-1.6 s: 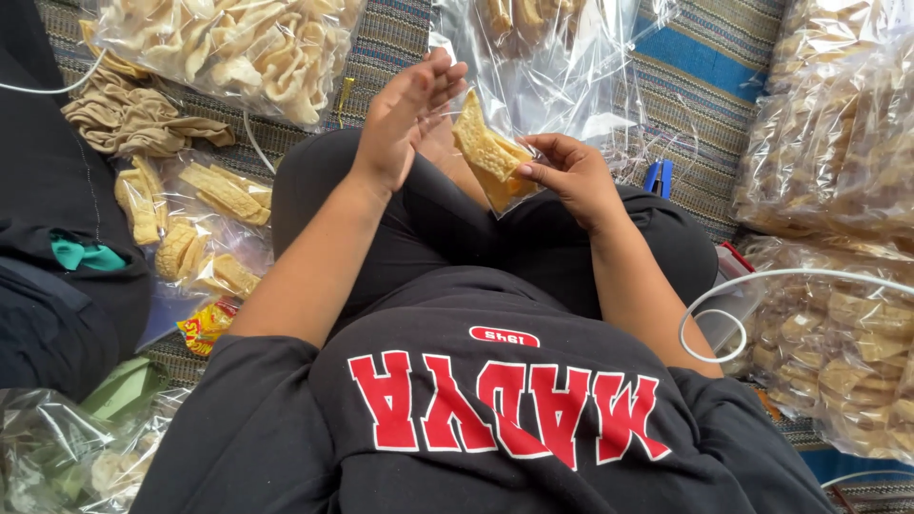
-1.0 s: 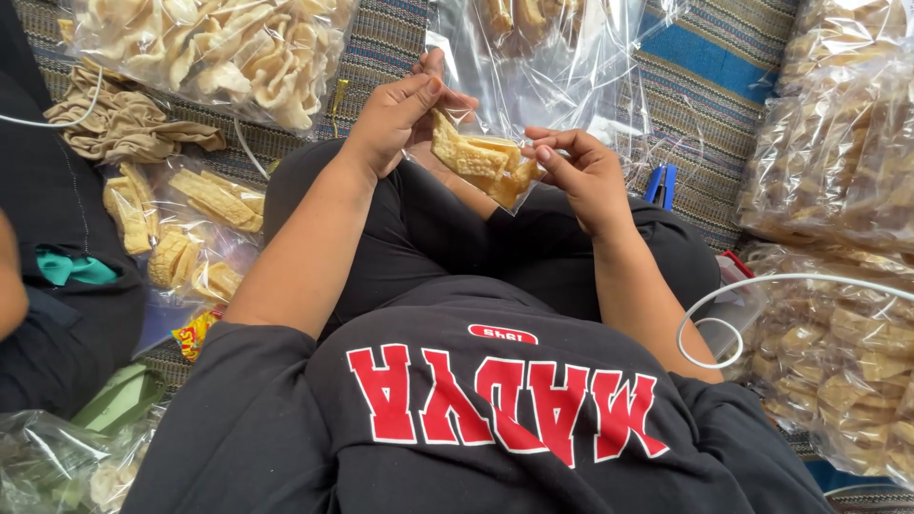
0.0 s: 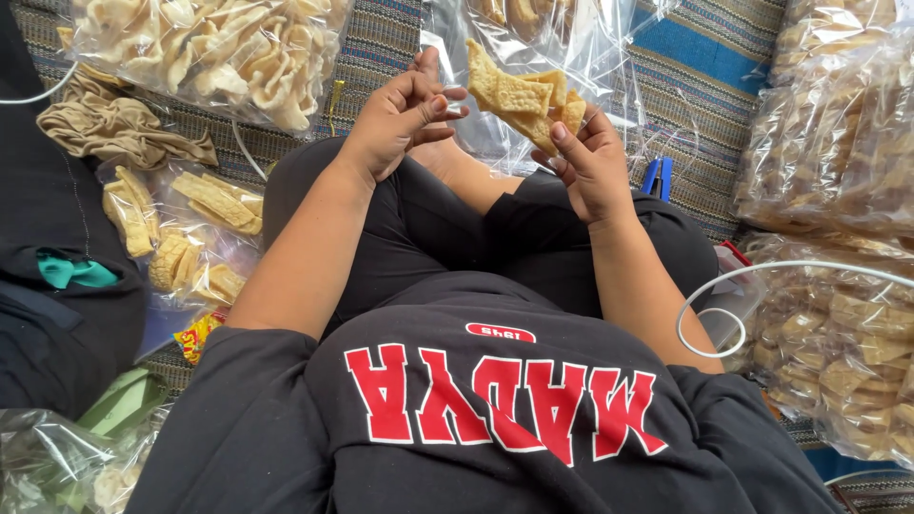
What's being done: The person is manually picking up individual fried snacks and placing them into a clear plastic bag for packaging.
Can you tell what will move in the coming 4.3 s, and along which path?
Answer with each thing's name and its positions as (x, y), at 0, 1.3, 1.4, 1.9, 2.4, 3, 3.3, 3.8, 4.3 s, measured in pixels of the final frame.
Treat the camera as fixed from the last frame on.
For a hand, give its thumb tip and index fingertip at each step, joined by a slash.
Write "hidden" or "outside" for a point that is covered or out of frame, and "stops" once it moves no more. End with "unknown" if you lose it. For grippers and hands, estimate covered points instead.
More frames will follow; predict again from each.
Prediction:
small clear packet of yellow crackers: (523, 97) (466, 105) (459, 103) (447, 110) (532, 79) (601, 146) (541, 50) (530, 57) (529, 24)
large clear plastic bag of snack packets: (531, 40) (531, 40) (531, 40) (531, 40) (531, 40) (531, 40) outside outside outside
left hand: (442, 102)/(430, 109) (444, 109)/(438, 110) (442, 104)/(446, 94) (436, 94)/(444, 89) (449, 114)/(467, 90) (524, 130)/(563, 98) (528, 110)/(566, 95) outside (542, 58)/(498, 6)
right hand: (559, 129)/(563, 103) (512, 164)/(513, 139) (516, 158)/(523, 137) (525, 144)/(529, 146) (565, 139)/(579, 99) (652, 166)/(649, 162) (572, 95)/(577, 86) (551, 99)/(560, 76) (534, 81)/(554, 47)

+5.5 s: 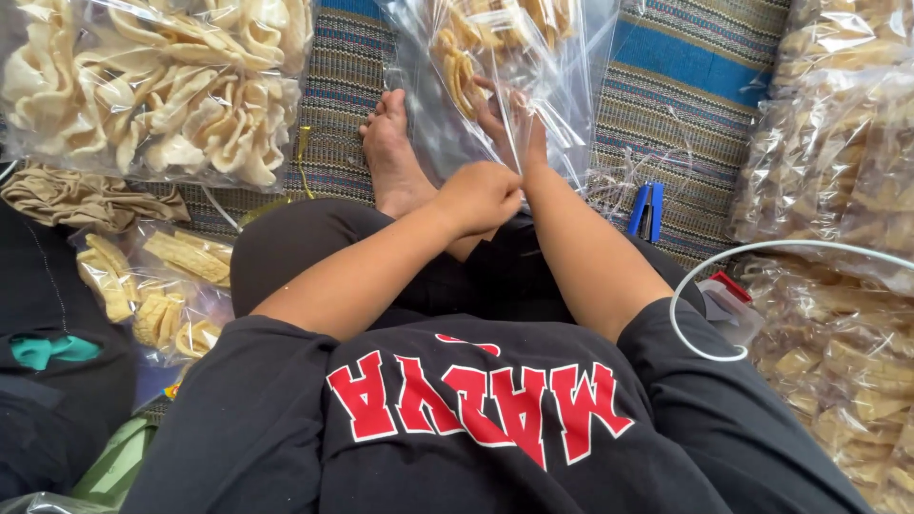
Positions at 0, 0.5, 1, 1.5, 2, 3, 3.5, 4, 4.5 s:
small clear packet of yellow crackers: (460, 71) (467, 70) (512, 41) (486, 50) (489, 30) (484, 20) (464, 8) stops
large clear plastic bag of snack packets: (507, 71) (526, 75) (543, 74) (531, 74) (536, 71) (535, 65) (522, 71) (518, 70) (531, 64)
right hand: (476, 106)/(475, 83) (477, 127)/(483, 78) (493, 100)/(502, 50) (472, 96)/(499, 56) (474, 100)/(511, 37) (486, 101)/(497, 104) (475, 113)/(465, 85) (505, 93)/(503, 65) (504, 82)/(527, 81)

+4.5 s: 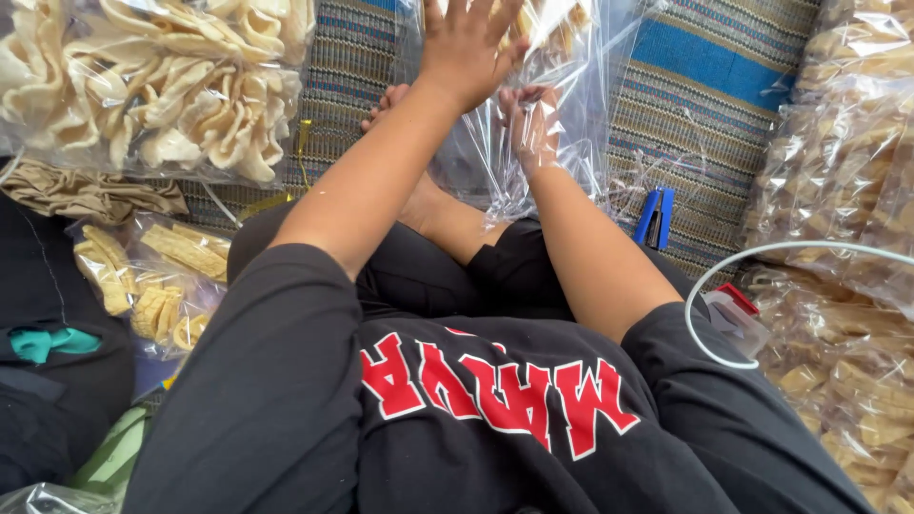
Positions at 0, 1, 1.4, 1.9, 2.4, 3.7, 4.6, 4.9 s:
large clear plastic bag of snack packets: (531, 79) (518, 80) (507, 74) (524, 60) (542, 74) (521, 170) (537, 180) (537, 180)
small clear packet of yellow crackers: (103, 266) (103, 266) (103, 266) (103, 266) (103, 266) (103, 266) (103, 266) (147, 340)
left hand: (523, 40)/outside (538, 78)/(550, 26) (594, 116)/(594, 112) (611, 140)/(605, 141) (473, 169)/(476, 155) (480, 222)/(473, 182) (246, 327)/(198, 317) (193, 297)/(187, 302)
right hand: (504, 92)/(527, 91) (534, 93)/(579, 80) (536, 75)/(570, 65) (525, 62)/(558, 30) (493, 108)/(491, 68) (544, 226)/(575, 165) (507, 318)/(499, 284) (502, 320)/(498, 284)

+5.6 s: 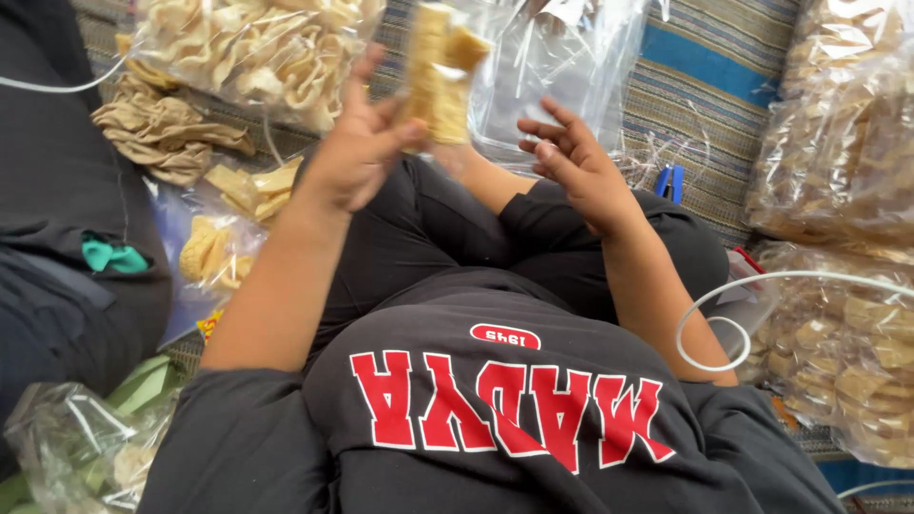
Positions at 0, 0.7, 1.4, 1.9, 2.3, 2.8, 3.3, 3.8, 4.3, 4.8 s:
large clear plastic bag of snack packets: (550, 69) (550, 69) (550, 69) (550, 69) (550, 69) (550, 69) (550, 69) (550, 69) (529, 27) (539, 7)
small clear packet of yellow crackers: (443, 74) (507, 129) (497, 126) (488, 121) (486, 118) (489, 127) (499, 111) (547, 132) (550, 25) outside
left hand: (418, 136)/(377, 47) (512, 156)/(508, 119) (505, 137)/(509, 105) (492, 112)/(497, 84) (488, 103)/(492, 72) (484, 105)/(494, 88) (471, 63)/(476, 80) (496, 66)/(528, 44) (519, 86)/(557, 67) (526, 87)/(568, 67)
right hand: (542, 153)/(542, 103) (554, 105)/(542, 94) (563, 95)/(543, 91) (509, 155)/(509, 135) (510, 152)/(514, 126) (513, 145)/(510, 130) (507, 153)/(526, 128) (575, 136)/(568, 116) (545, 47)/(564, 39) outside/(620, 9)

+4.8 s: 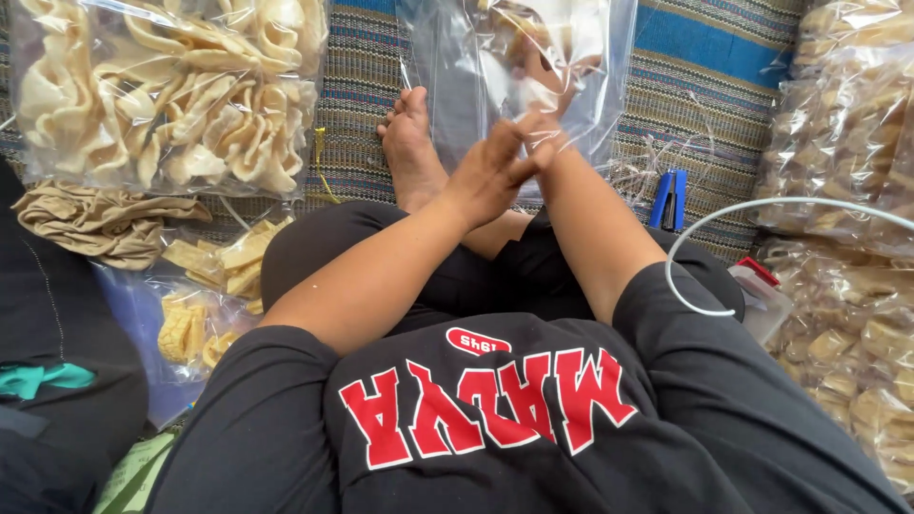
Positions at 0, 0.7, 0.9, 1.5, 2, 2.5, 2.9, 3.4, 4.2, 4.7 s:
large clear plastic bag of snack packets: (521, 69) (533, 65) (533, 67) (541, 69) (539, 68) (539, 69) (542, 70) (543, 69) (535, 165) (535, 165)
small clear packet of yellow crackers: (526, 29) (536, 2) (540, 7) hidden hidden (565, 3) (541, 3) hidden hidden hidden
left hand: (519, 162)/(561, 149) (497, 120)/(476, 89) (478, 136)/(487, 95) (488, 100)/(464, 71) (493, 100)/(462, 71) (492, 99)/(468, 69) (494, 104)/(462, 74) (491, 101)/(460, 70) (466, 158)/(498, 106) (282, 279)/(267, 262)
right hand: (533, 48)/(604, 61) (535, 23)/(562, 28) (534, 33)/outside (523, 26)/(549, 2) (523, 26)/(545, 15) (553, 29)/(569, 29) (533, 26)/(575, 9) (509, 47)/(545, 0) (498, 190)/(511, 161) (544, 259)/(537, 223)

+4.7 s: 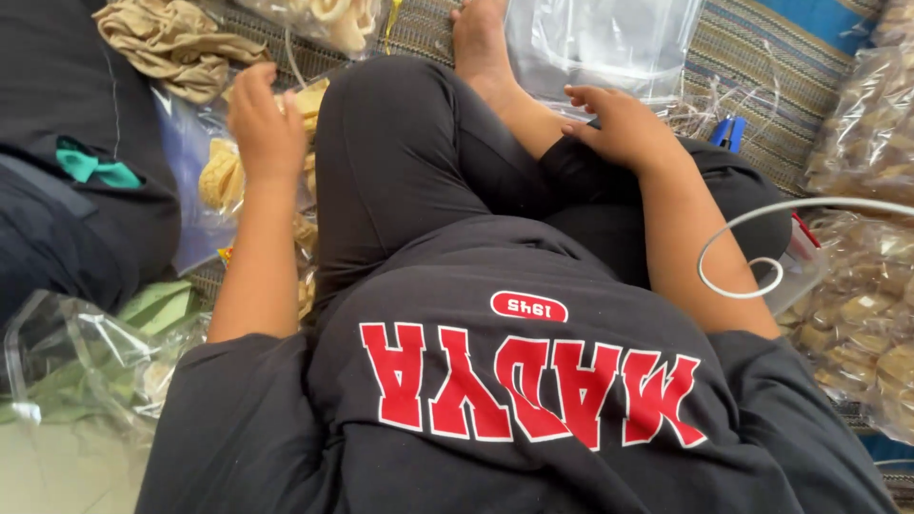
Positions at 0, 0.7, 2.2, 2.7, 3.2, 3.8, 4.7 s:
small clear packet of long yellow crackers: (195, 40) (195, 40) (555, 51) (549, 48) (542, 36) (550, 22) (533, 20)
left hand: (287, 98)/(273, 69) (266, 151)/(264, 152) (489, 5)/(484, 10) outside outside (493, 12)/outside (489, 26)/outside
right hand: (570, 130)/(571, 92) (558, 151)/(562, 124) (646, 7)/(631, 2) (653, 8)/(630, 8) (648, 7)/(616, 6) (607, 40)/(614, 13) (644, 17)/(627, 20)

